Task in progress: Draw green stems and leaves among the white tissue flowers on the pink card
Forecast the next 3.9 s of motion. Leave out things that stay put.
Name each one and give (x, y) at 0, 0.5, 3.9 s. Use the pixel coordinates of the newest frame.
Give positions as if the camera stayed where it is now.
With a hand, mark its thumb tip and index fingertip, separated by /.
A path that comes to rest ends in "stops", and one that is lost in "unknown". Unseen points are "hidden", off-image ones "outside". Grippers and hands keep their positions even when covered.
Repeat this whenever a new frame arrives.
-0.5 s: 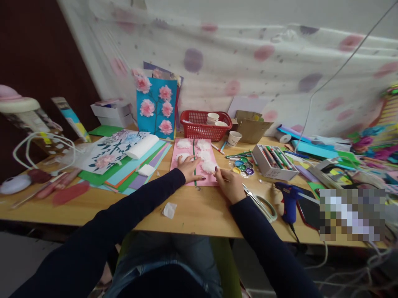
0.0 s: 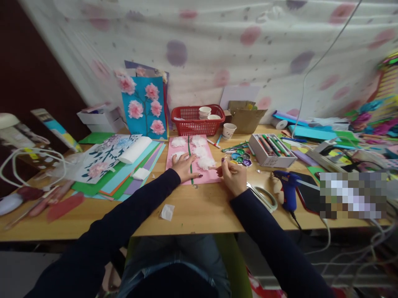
left hand: (197, 170)/(196, 159) (197, 171)/(196, 159) (173, 166)/(173, 166)

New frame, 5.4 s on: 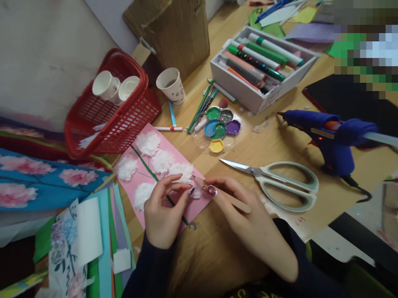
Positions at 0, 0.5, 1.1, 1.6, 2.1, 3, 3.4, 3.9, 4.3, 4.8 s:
pink card with white tissue flowers: (160, 178) (160, 178) (160, 178) (160, 178) (160, 178) (160, 178) (160, 178) (161, 185) (164, 200) (160, 201)
thin wooden stick: (225, 195) (213, 199) (210, 196) (208, 205) (202, 214) (192, 205) (194, 217) (199, 223) (221, 236) (189, 187)
left hand: (187, 190)/(178, 177) (179, 205)/(175, 195) (181, 188)/(178, 184) (180, 185)/(177, 181) (179, 202)/(171, 190) (182, 202)/(174, 191) (180, 202)/(173, 191) (179, 206)/(170, 192) (191, 212)/(189, 198) (188, 213)/(172, 198)
right hand: (211, 192)/(204, 185) (205, 195)/(202, 203) (206, 187)/(202, 194) (202, 202)/(202, 214) (197, 213)/(187, 207) (192, 214)/(182, 205) (196, 219)/(185, 211) (200, 222)/(181, 219) (228, 238)/(211, 231) (179, 177)/(186, 186)

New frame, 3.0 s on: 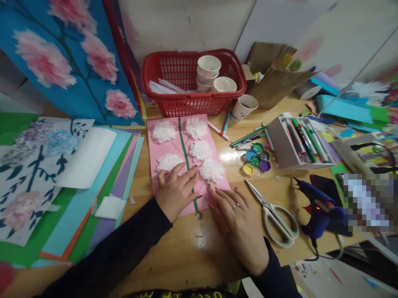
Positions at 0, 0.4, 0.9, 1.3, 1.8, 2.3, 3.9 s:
pink card with white tissue flowers: (186, 161) (186, 161) (186, 166) (187, 180) (188, 179) (185, 180) (191, 188)
thin wooden stick: (221, 199) (225, 205) (231, 211) (253, 227) (237, 186) (238, 192) (244, 178)
small white tissue pad: (111, 207) (111, 207) (111, 207) (111, 207) (111, 207) (111, 207) (129, 133)
left hand: (196, 191)/(198, 179) (196, 190)/(198, 178) (193, 193)/(196, 177) (210, 204)/(216, 192) (210, 203)/(208, 184) (201, 198)/(211, 188) (138, 130)/(138, 124)
right hand: (216, 205)/(210, 194) (226, 211)/(218, 200) (230, 215)/(217, 204) (262, 234)/(248, 224) (246, 175)/(226, 183) (256, 181)/(237, 193) (235, 202)/(233, 192)

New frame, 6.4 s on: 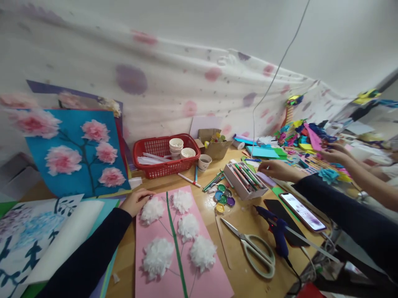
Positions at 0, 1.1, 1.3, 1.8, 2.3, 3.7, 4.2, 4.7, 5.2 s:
slim green and white pen: hidden hidden hidden (220, 171) (202, 171) (223, 185) (216, 184) (219, 185) hidden
left hand: (153, 194)/(154, 196) (152, 195)/(154, 195) (150, 192)/(152, 191) (220, 169)/(216, 167) (187, 164)/(183, 165) (222, 182)/(214, 181) (217, 182)/(210, 182) (223, 185)/(216, 183) (249, 159)/(246, 159)
right hand: (257, 164)/(256, 163) (249, 173)/(256, 176) (249, 163)/(257, 168) (221, 179)/(237, 180) (248, 151)/(244, 148) (250, 185)/(251, 183) (253, 183)/(254, 184) (251, 186)/(251, 185) (274, 174)/(280, 181)

